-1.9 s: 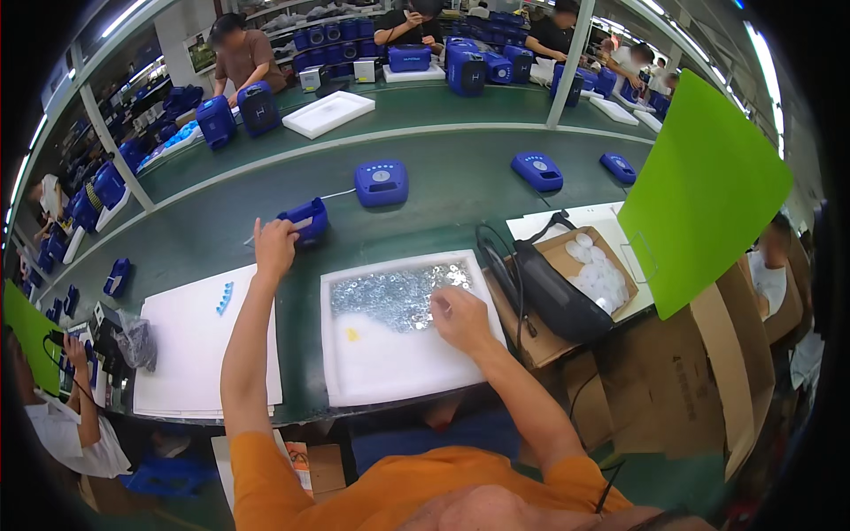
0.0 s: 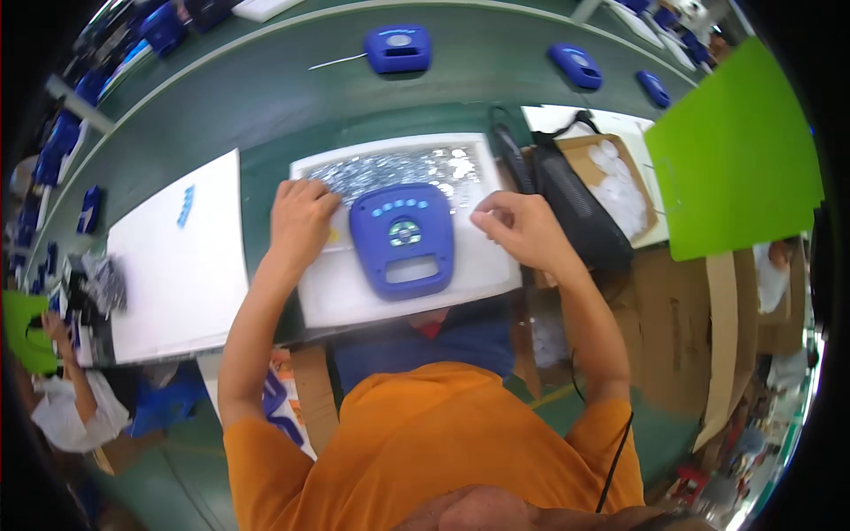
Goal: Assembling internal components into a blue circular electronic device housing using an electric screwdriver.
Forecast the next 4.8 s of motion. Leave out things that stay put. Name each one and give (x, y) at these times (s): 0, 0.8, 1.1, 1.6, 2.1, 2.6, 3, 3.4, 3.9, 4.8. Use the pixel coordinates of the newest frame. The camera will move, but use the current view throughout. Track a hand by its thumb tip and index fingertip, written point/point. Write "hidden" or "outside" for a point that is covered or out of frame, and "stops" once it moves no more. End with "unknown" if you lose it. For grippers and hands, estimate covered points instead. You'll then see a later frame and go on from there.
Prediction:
translucent white plastic disc: hidden (600, 148) (601, 151) (447, 221) (403, 235) stops
left hand: (331, 206)/(334, 202) (354, 180)/(353, 178) (355, 186)/(355, 183) (382, 209)/(383, 204) (382, 209)/(382, 204) (375, 204)/(378, 199) (383, 207)/(384, 201) (390, 219)/(392, 212) (395, 240)/(402, 234) (374, 245)/(391, 246)
right hand: (475, 218)/(480, 218) (593, 166)/(593, 161) (593, 166)/(593, 157) (452, 209)/(453, 203) (412, 207)/(413, 197) (469, 186)/(472, 184) (463, 182)/(466, 181) (414, 240)/(413, 239) (436, 242)/(437, 236) (416, 269)/(423, 252)

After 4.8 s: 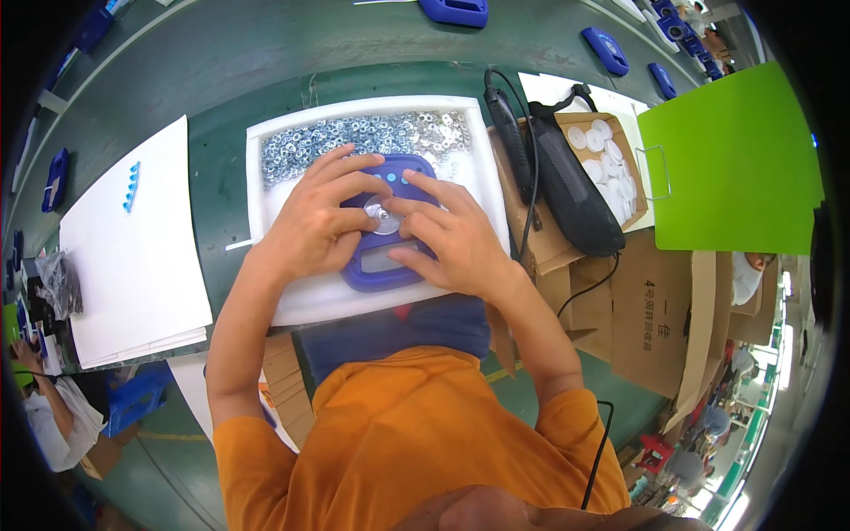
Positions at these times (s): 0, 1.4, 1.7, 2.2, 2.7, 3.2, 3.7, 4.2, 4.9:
black electric screwdriver: (510, 142) (510, 142) (510, 142) (510, 142) (513, 125) (607, 190) (444, 183) (408, 173) (554, 135)
right hand: (398, 253)/(408, 234) (388, 274)/(416, 264) (390, 273)/(416, 264) (397, 268)/(413, 257) (504, 143)/(526, 129) (611, 161)/(610, 143) (389, 169)/(432, 132) (361, 169)/(390, 157) (578, 94)/(553, 65)

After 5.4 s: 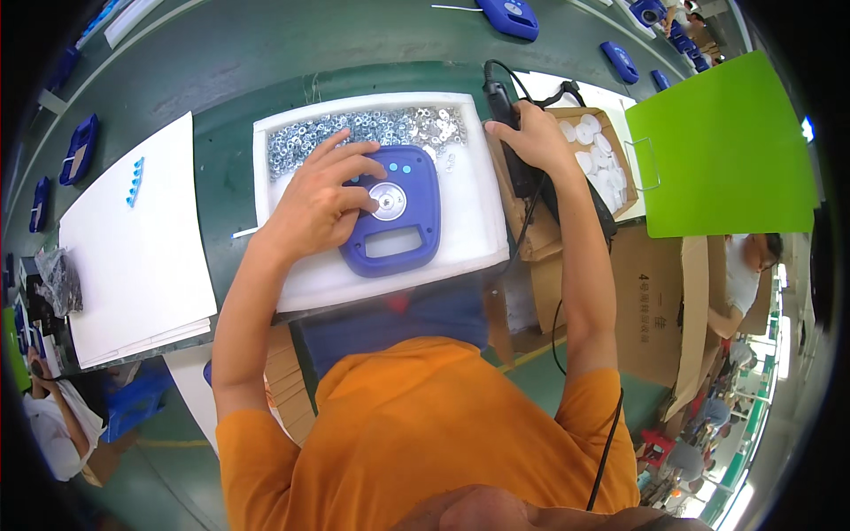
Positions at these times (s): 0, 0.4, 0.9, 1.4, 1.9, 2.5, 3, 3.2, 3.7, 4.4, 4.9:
blue plastic device housing: (389, 210) (389, 210) (378, 208) (382, 198) (376, 196) (343, 135) (306, 19) (371, 15) stops
translucent white plastic disc: (386, 200) (386, 200) (386, 200) (377, 180) (371, 179) (336, 118) (306, 12) (373, 7) stops
small metal nut: (386, 202) (386, 202) (386, 202) (383, 179) (382, 176) (351, 113) hidden hidden hidden hidden hidden
left hand: (347, 205)/(368, 206) (342, 204)/(362, 206) (366, 279)/(367, 261) (376, 263)/(361, 241) (379, 259)/(356, 238) (338, 195)/(324, 174) (300, 58)/(291, 29) (308, 37)/(298, 27) (289, 509)/(264, 479) (403, 477)/(411, 402) (402, 485)/(405, 403)
right hand: (494, 121)/(516, 119) (434, 106)/(436, 106) (430, 112)/(431, 112) (434, 114)/(436, 113) (435, 113)/(436, 113) (441, 111)/(441, 111) (432, 122)/(433, 118) (426, 125)/(427, 122) (429, 127)/(432, 127) stops

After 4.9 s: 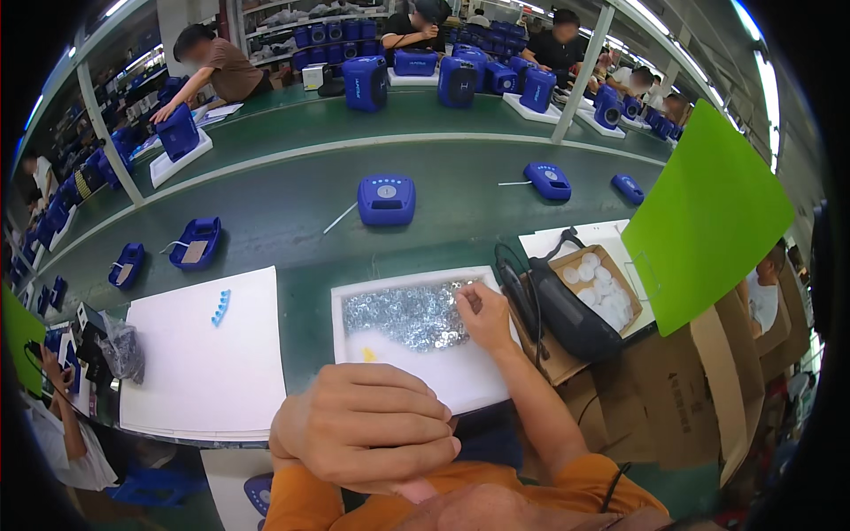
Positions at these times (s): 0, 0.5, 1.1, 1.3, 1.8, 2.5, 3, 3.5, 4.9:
blue plastic device housing: (197, 244) (197, 244) (197, 244) (197, 244) (197, 244) (220, 239) (321, 285) (419, 389) (426, 359)
left hand: (446, 497)/(448, 442) (460, 495)/(460, 445) (459, 456)/(459, 432) (485, 455)/(469, 413) (392, 264)/(387, 260) (223, 265)/(220, 256) (264, 263)/(269, 269) (358, 348)/(350, 352) (337, 329)/(338, 328)
right hand: (458, 297)/(460, 296) (456, 298)/(457, 296) (454, 301)/(455, 299) (452, 300)/(455, 299) (453, 297)/(454, 296) (448, 305)/(448, 304) (430, 308)/(432, 295) (420, 385)/(417, 350) (491, 327)/(494, 332)

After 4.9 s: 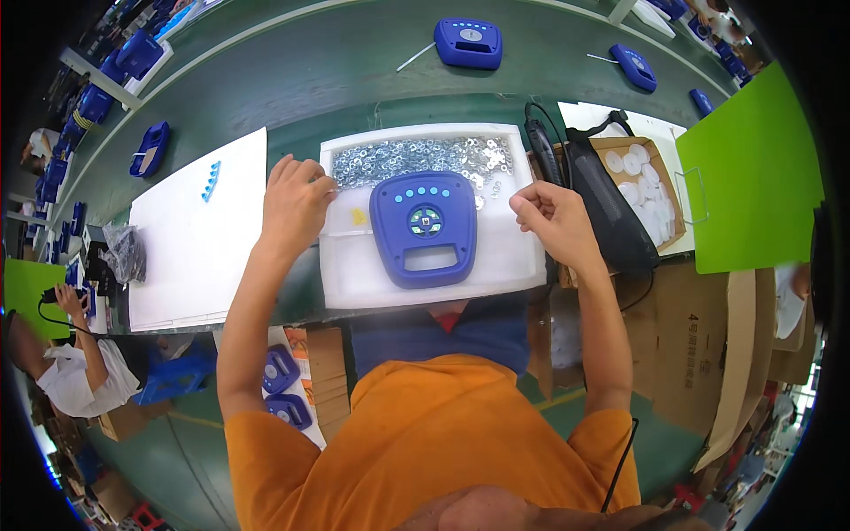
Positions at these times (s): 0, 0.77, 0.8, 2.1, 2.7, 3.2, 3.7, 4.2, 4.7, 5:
left hand: (329, 191)/(330, 190) (333, 182)/(335, 183) (335, 180)/(337, 182) (396, 159)/(395, 155) (383, 156)/(383, 151) (396, 164)/(393, 159) (418, 209)/(414, 203) (422, 224)/(420, 218) (419, 229)/(418, 225) (405, 231)/(408, 226)
right hand: (509, 201)/(513, 208) (602, 157)/(603, 158) (608, 158)/(610, 157) (451, 246)/(442, 236) (517, 178)/(519, 174) (512, 170)/(515, 169) (445, 231)/(444, 224) (460, 234)/(460, 228) (474, 235)/(477, 230) (468, 236)/(472, 230)

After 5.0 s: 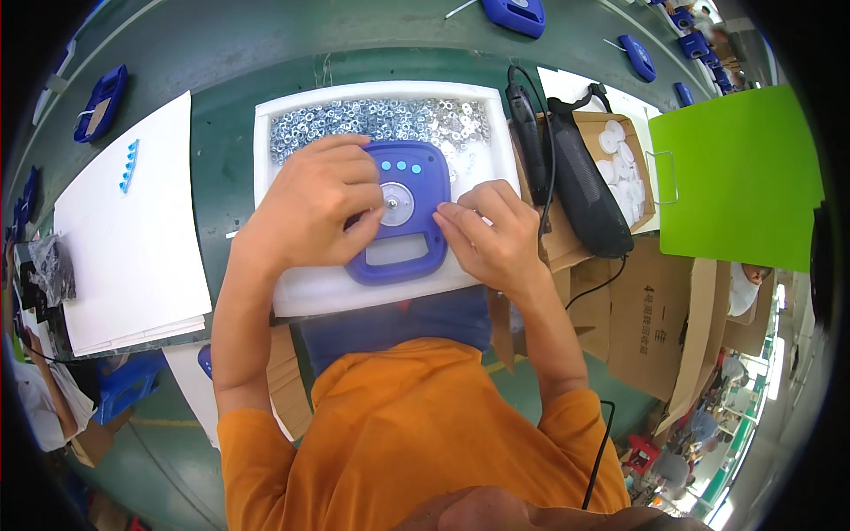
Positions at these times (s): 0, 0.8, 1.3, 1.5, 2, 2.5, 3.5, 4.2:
black electric screwdriver: (527, 139) (527, 139) (527, 139) (527, 139) (527, 139) (527, 139) (528, 129) (601, 189)
left hand: (366, 213)/(371, 207) (341, 212)/(368, 201) (343, 209)/(370, 202) (343, 209)/(370, 202) (344, 208)/(369, 203) (345, 208)/(370, 202) (347, 209)/(369, 203) (356, 201)/(372, 202)

